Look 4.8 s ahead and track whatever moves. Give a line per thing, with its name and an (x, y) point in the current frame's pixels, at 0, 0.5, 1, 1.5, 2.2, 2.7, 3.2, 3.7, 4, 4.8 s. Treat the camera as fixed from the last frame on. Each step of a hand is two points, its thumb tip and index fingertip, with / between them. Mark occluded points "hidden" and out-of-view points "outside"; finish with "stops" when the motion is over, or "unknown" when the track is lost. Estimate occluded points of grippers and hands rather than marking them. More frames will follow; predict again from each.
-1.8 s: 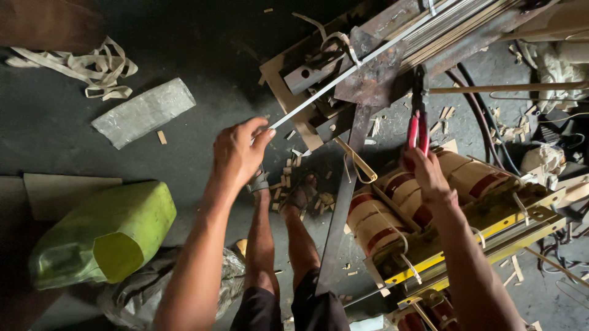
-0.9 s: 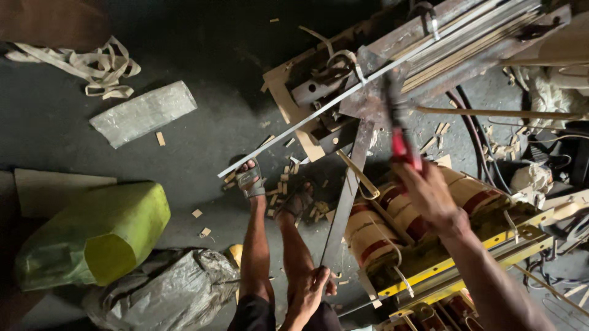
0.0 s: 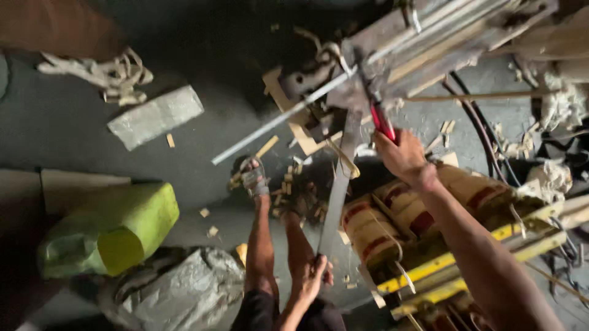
red-handled pliers: (375, 103) (406, 214) (405, 303) (372, 326) outside outside outside outside outside outside
long-handled flat metal paddle: (349, 147) (349, 151) (370, 159) (373, 195) (294, 292) (339, 299) outside outside outside (556, 330)
left hand: (322, 257)/(328, 268) (316, 254)/(320, 265) (350, 265)/(355, 276) (330, 290)/(326, 291) outside outside outside outside (495, 328)/(490, 312) (456, 294)/(448, 292)
right hand: (379, 136)/(383, 148) (401, 243)/(390, 244) (393, 325)/(385, 327) outside outside outside outside outside outside outside

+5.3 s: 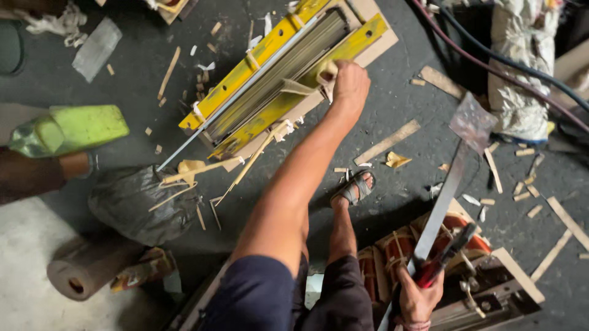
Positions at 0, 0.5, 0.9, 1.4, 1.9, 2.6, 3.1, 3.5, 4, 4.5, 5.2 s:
red-handled pliers: (444, 257) (460, 261) (466, 252) (459, 246) (462, 254) (422, 249) (402, 237) (402, 230) (407, 204) (395, 185) (408, 178)
long-handled flat metal paddle: (451, 182) (457, 190) (460, 180) (451, 156) (445, 141) (378, 124) (370, 128) (376, 119) (374, 106) (360, 98) (368, 97)
thin silver metal rod: (241, 90) (241, 90) (241, 90) (241, 90) (241, 90) (245, 96) (224, 121) (217, 146) (218, 135) (257, 137) (222, 158)
cream sleeved wire lead: (308, 85) (307, 144) (313, 123) stops
cream sleeved wire lead: (198, 171) (198, 171) (195, 171) (210, 213) (237, 207) (231, 196) stops
left hand: (355, 80)/(350, 77) (341, 84)/(332, 85) (241, 137)/(242, 140) (233, 158)/(229, 165) (241, 155)/(250, 162) (210, 140)/(202, 129) (188, 152)/(192, 146) (157, 224)/(155, 227) (182, 236)/(183, 235) (217, 237)/(215, 235) (205, 192)/(202, 192)
right hand: (401, 265)/(421, 263) (415, 274)/(434, 269) (421, 266)/(443, 253) (423, 264)/(447, 258) (428, 265)/(454, 256) (407, 261)/(428, 236) (387, 252)/(406, 235) (387, 239)/(406, 226) (397, 218)/(414, 202) (388, 208)/(407, 195) (404, 200)/(419, 195)

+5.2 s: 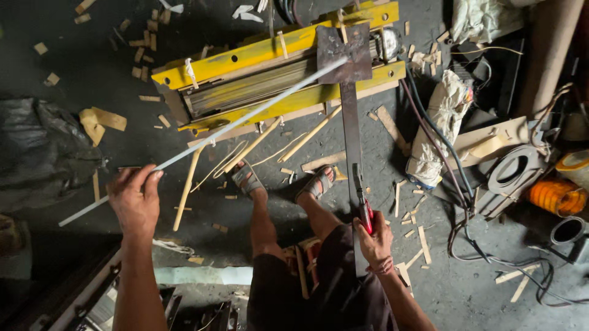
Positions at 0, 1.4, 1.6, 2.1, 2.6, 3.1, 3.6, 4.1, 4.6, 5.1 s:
red-handled pliers: (363, 202) (361, 190) (363, 190) (360, 91) (343, 81) (341, 76) (375, 117) (384, 181) (381, 182) (375, 172)
thin silver metal rod: (204, 143) (223, 117) (223, 117) (192, 129) (194, 127) (200, 127) (210, 130) (207, 127) (192, 134) (201, 121)
left hand: (160, 172)/(154, 171) (176, 142)/(173, 138) (178, 141)/(174, 138) (146, 156)/(145, 150) (148, 155)/(147, 150) (155, 157)/(154, 151) (165, 158)/(164, 150) (154, 153)/(153, 146) (139, 156)/(141, 149) (163, 137)/(167, 129)
right hand: (356, 220)/(367, 217) (345, 207)/(360, 207) (348, 204)/(364, 207) (347, 126)/(337, 130) (346, 91)/(333, 101) (346, 80)/(331, 94) (358, 145)/(358, 145) (369, 204)/(363, 201) (366, 204)/(360, 203) (365, 196)/(368, 196)

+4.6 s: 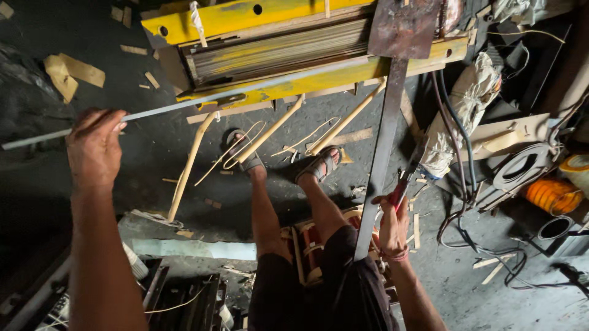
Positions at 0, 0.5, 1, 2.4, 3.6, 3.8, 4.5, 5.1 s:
red-handled pliers: (406, 179) (401, 168) (388, 175) (537, 5) (451, 3) outside (472, 59) (459, 2)
thin silver metal rod: (189, 103) (201, 87) (202, 82) stops
left hand: (120, 125)/(123, 117) (151, 103)/(157, 94) (150, 107)/(143, 78) (372, 229)/(370, 226) (370, 226)/(372, 227) (366, 220)/(368, 220) (369, 211)/(373, 216) (366, 213)/(372, 217)
right hand: (385, 203)/(378, 200) (386, 195)/(389, 193) (379, 206)/(389, 196) outside/(577, 13) outside outside (531, 51)/(510, 53) outside

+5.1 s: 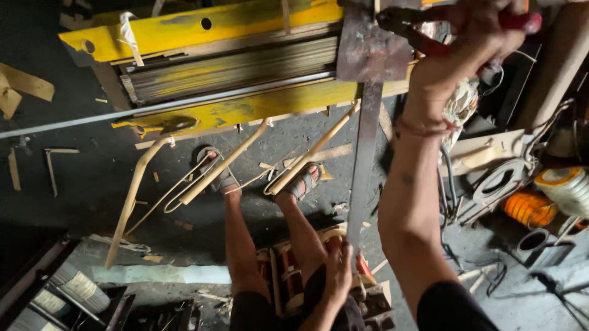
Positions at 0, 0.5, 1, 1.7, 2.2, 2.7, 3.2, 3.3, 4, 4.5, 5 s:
red-handled pliers: (437, 28) (430, 26) (419, 195) (315, 241) (241, 154) (292, 31) (302, 11) (302, 11) (299, 9) (205, 40) (205, 33)
long-handled flat metal paddle: (368, 124) (367, 123) (358, 115) (346, 117) (354, 143) (396, 233) (378, 240) (376, 237) (356, 222) (345, 220) (347, 214)
left hand: (346, 242)/(352, 246) (350, 244)/(351, 243) (344, 233)/(344, 232) (326, 263)/(330, 239) (234, 212)/(238, 167) (277, 60)/(286, 24) (279, 36)/outside (275, 31)/outside (256, 10)/outside (161, 60)/(187, 30) (172, 60)/(186, 27)
right hand: (507, 18)/(479, 24) (501, 19)/(482, 12) (416, 192)/(440, 177) (337, 209)/(352, 195) (344, 250)/(347, 246) (302, 313)/(307, 310) (289, 318)/(292, 315) (287, 315)/(291, 313) (277, 307)/(280, 304) (279, 310)/(285, 306) (285, 307)/(286, 306)

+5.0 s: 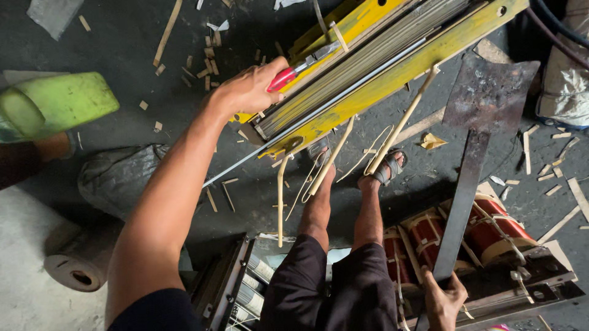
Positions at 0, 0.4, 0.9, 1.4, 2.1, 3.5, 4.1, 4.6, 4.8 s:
red-handled pliers: (296, 70) (300, 69) (306, 66) (296, 81) (235, 129) (225, 170) (314, 220) (358, 234) (365, 239)
long-handled flat metal paddle: (469, 170) (465, 170) (466, 166) (464, 164) (477, 146) (449, 118) (450, 99) (450, 91) (454, 98)
left hand: (282, 98)/(284, 72) (288, 98)/(287, 71) (295, 86)/(288, 72) (289, 105)/(287, 95) (229, 154)/(228, 147) (228, 193)/(226, 188) (322, 244)/(321, 238) (365, 258)/(362, 253) (373, 262)/(369, 256)
right hand: (427, 269)/(429, 269) (423, 267)/(426, 269) (423, 265)/(424, 268) (427, 265)/(432, 262) (447, 262)/(451, 260) (460, 229)/(462, 221) (482, 209)/(486, 200) (477, 203)/(481, 199) (481, 211)/(485, 202)

